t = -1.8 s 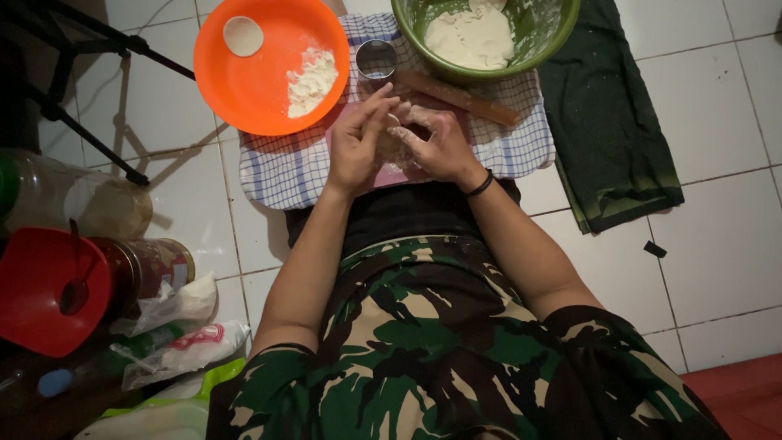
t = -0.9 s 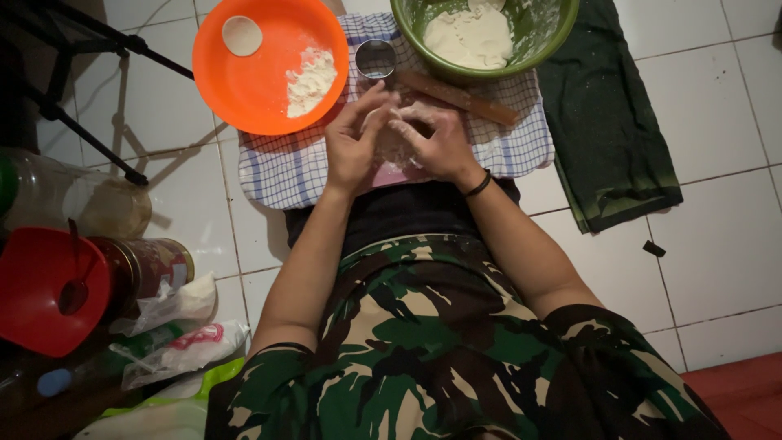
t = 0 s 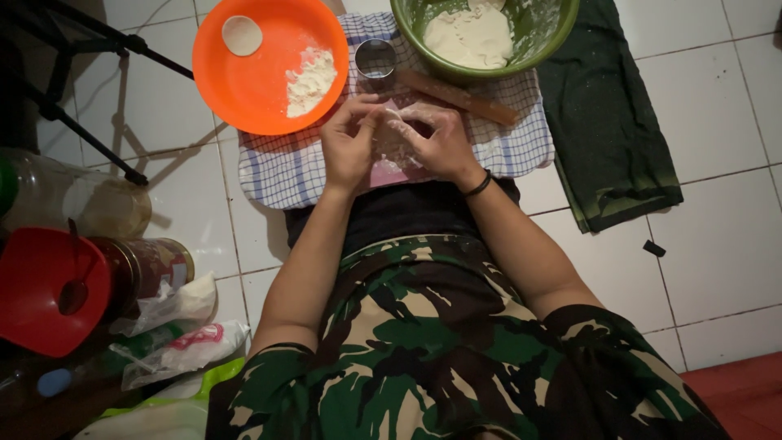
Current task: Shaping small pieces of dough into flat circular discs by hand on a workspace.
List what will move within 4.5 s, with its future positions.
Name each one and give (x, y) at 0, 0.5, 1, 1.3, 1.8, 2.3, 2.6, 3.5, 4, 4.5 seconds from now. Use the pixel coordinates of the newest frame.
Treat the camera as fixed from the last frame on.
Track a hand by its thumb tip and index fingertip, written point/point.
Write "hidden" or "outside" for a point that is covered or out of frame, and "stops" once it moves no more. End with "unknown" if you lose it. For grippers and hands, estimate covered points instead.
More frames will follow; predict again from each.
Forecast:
right hand: (389, 127)/(392, 122) (391, 118)/(391, 112) (401, 110)/(400, 108) (396, 120)/(396, 116) (396, 120)/(397, 115) (393, 118)/(396, 109) (399, 118)/(399, 112) stops

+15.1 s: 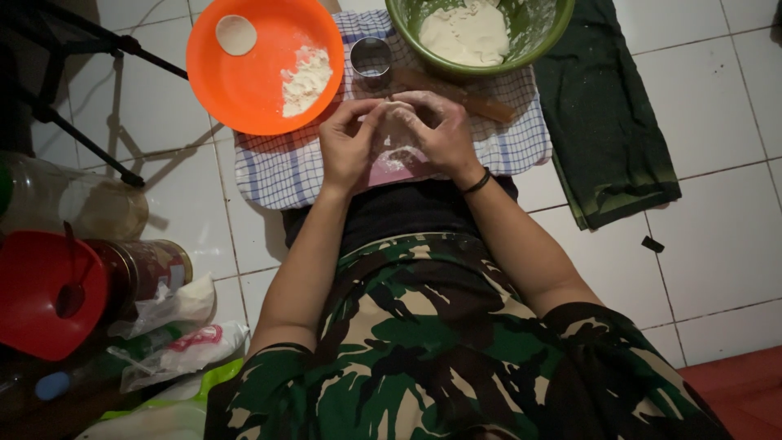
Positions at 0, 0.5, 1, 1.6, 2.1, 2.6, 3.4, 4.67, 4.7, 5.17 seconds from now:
left hand: (384, 103)/(382, 99) (392, 110)/(387, 105) (380, 106)/(374, 96) (385, 111)/(376, 96) (396, 117)/(385, 97) (387, 110)/(386, 95) (384, 109)/(389, 90) (466, 262)/(507, 209) (459, 249)/(496, 199) (362, 180)/(372, 161)
right hand: (394, 112)/(392, 106) (397, 110)/(394, 106) (394, 116)/(394, 105) (389, 125)/(390, 99) (390, 133)/(385, 96) (389, 136)/(381, 97) (384, 130)/(385, 92) (391, 126)/(390, 88) (392, 130)/(391, 90) (392, 128)/(394, 84)

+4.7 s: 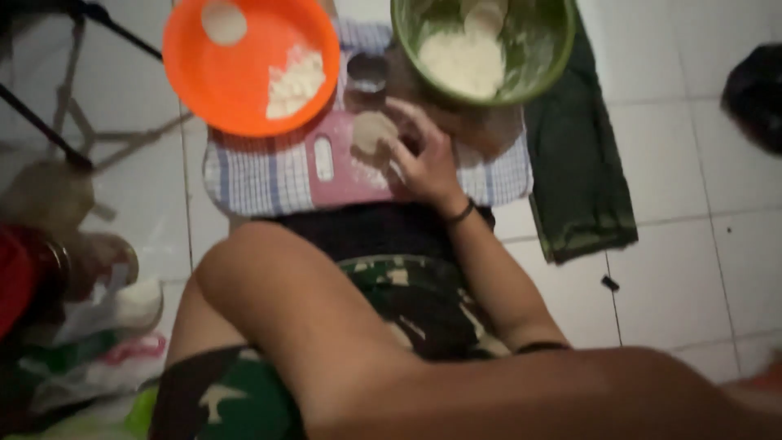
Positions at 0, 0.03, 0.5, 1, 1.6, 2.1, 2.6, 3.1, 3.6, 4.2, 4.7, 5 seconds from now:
small round dough disc: (373, 132) (375, 136) (379, 130) (382, 136) (382, 137) (389, 133) (390, 128) (387, 135) (383, 137) (384, 131) stops
left hand: (483, 309)/(530, 261) (472, 292)/(515, 247) (355, 194)/(368, 176) (518, 222)/(541, 197) (496, 225)/(510, 215) (392, 134)/(383, 110) (381, 127)/(378, 116) (381, 131)/(379, 119) (384, 135)/(382, 128) (385, 129)/(377, 113) (366, 119)/(365, 112) (375, 124)/(370, 109)
right hand: (383, 139)/(387, 101) (383, 142)/(388, 103) (384, 141)/(392, 98) (389, 141)/(395, 105) (411, 136)/(409, 117) (396, 139)/(397, 127) (388, 141)/(394, 118) (397, 141)/(394, 131) (397, 146)/(393, 133) (381, 147)/(389, 123) (385, 140)/(390, 119) (385, 138)/(391, 115)

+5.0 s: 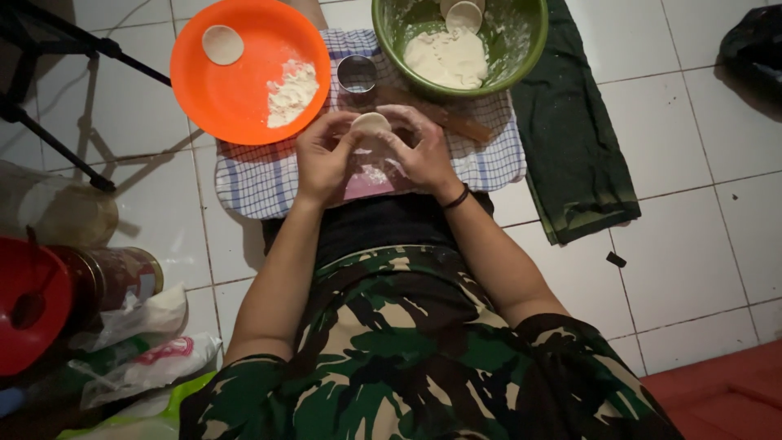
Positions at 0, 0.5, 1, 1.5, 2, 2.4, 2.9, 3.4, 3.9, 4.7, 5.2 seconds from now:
small round dough disc: (370, 130) (367, 134) (365, 137) (363, 131) (370, 127) (372, 147) stops
left hand: (361, 125)/(354, 110) (363, 121)/(356, 106) (354, 116)/(349, 104) (350, 119)/(341, 101) (359, 125)/(356, 109) (374, 138)/(367, 126) (374, 154)/(368, 126) (382, 168)/(369, 130) (382, 164)/(371, 134) (384, 166)/(378, 134) (383, 168)/(381, 137)
right hand: (370, 136)/(374, 114) (369, 138)/(371, 117) (366, 141)/(369, 106) (366, 144)/(372, 99) (386, 124)/(389, 100) (377, 140)/(379, 128) (373, 142)/(377, 128) (376, 143)/(377, 129) (374, 146)/(377, 130) (378, 138)/(377, 123) (412, 124)/(407, 107)

